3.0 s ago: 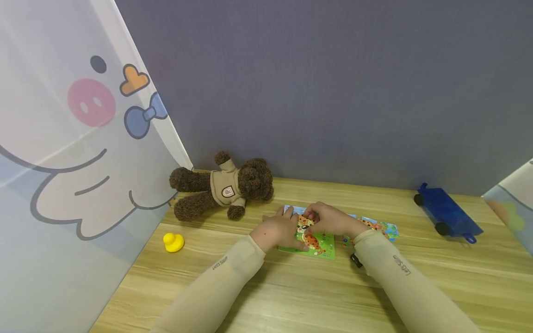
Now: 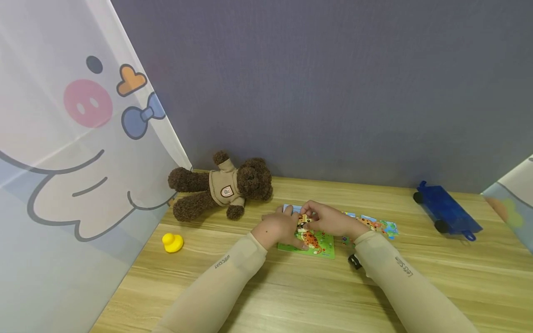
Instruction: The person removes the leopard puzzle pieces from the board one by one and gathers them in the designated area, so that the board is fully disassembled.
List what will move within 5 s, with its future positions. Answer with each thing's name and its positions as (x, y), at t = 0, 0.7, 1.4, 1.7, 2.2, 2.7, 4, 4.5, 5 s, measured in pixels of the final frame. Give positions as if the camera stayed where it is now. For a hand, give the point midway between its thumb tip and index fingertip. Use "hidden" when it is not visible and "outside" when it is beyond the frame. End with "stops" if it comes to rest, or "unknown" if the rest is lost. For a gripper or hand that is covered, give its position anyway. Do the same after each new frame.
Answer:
leopard face puzzle piece: (304, 221) (312, 219) (358, 225) (374, 239) stops
left hand: (303, 236) (302, 239) (302, 236) (303, 236) (303, 236) (302, 237) (315, 230) unknown
right hand: (302, 225) (312, 218) (361, 222) (375, 237) (376, 240) (371, 226) (318, 221) (315, 228) (315, 231)

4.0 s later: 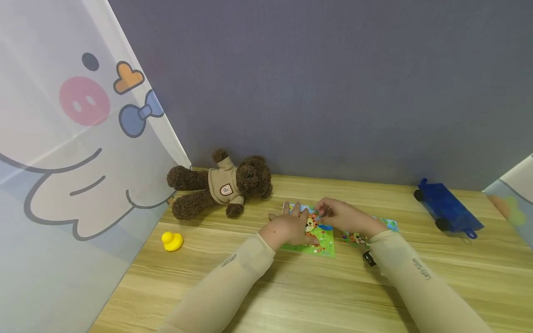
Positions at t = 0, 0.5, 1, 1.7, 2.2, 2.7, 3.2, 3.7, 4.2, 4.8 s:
blue and green edge puzzle piece: (326, 228) (324, 230) (322, 229) (322, 229) (322, 230) (322, 231) (322, 230) (330, 225) (361, 228) (398, 240)
right hand: (318, 220) (315, 227) (315, 229) (316, 229) (317, 228) (318, 226) (319, 225) (330, 217) (361, 220) (397, 234)

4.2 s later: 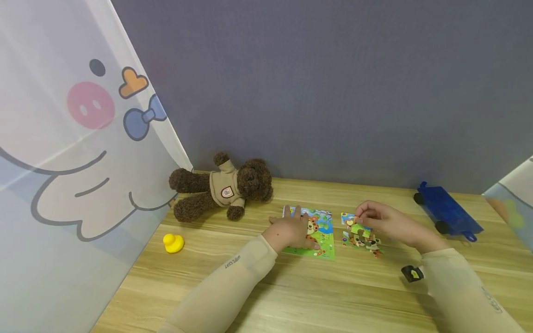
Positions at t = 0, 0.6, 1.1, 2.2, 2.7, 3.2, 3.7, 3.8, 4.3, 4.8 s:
blue and green edge puzzle piece: (360, 229) (397, 242) (400, 250) stops
right hand: (361, 222) (396, 236) (398, 245) (351, 213) (302, 220) (290, 227) (288, 236) (288, 237) (288, 242) (289, 244)

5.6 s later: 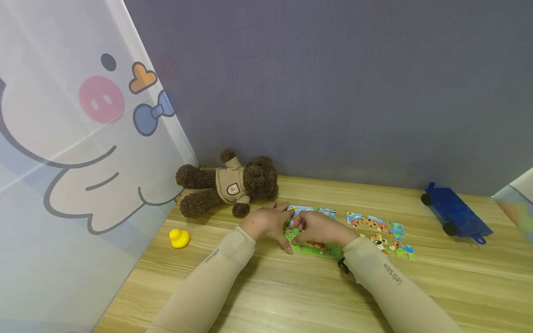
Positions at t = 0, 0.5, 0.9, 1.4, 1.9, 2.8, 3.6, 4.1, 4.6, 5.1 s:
green grass corner puzzle piece: (293, 238) (293, 236) (294, 235) (295, 232) (309, 226) (350, 239) (359, 260) stops
right hand: (294, 240) (295, 238) (294, 237) (298, 225) (313, 217) (354, 231) (359, 255) (359, 239) (349, 232) (331, 227)

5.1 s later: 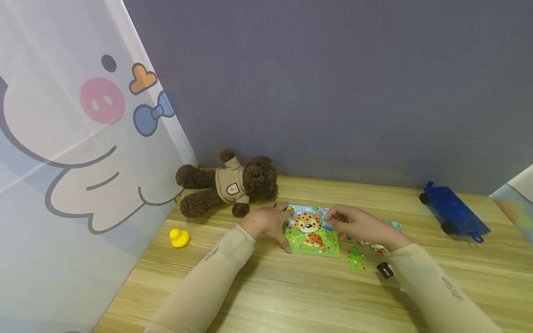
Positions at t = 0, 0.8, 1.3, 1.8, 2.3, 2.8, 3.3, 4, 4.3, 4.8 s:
leopard body puzzle piece: (313, 243) (313, 243) (313, 243) (314, 243) (314, 242) (315, 242) (315, 242) (318, 237) (333, 232) (355, 237)
right hand: (330, 226) (308, 232) (308, 236) (308, 239) (308, 241) (309, 242) (310, 242) (319, 233) (332, 229) (356, 229)

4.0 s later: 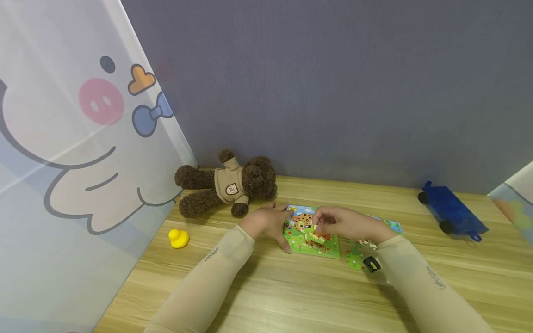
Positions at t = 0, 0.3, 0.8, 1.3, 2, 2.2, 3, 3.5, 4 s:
leopard body puzzle piece: (316, 237) (332, 231) (354, 236) (381, 253) (384, 264) (384, 265) (375, 259) stops
right hand: (317, 233) (331, 228) (355, 229) (381, 247) (384, 259) (382, 257) (350, 230) (326, 238) (323, 246)

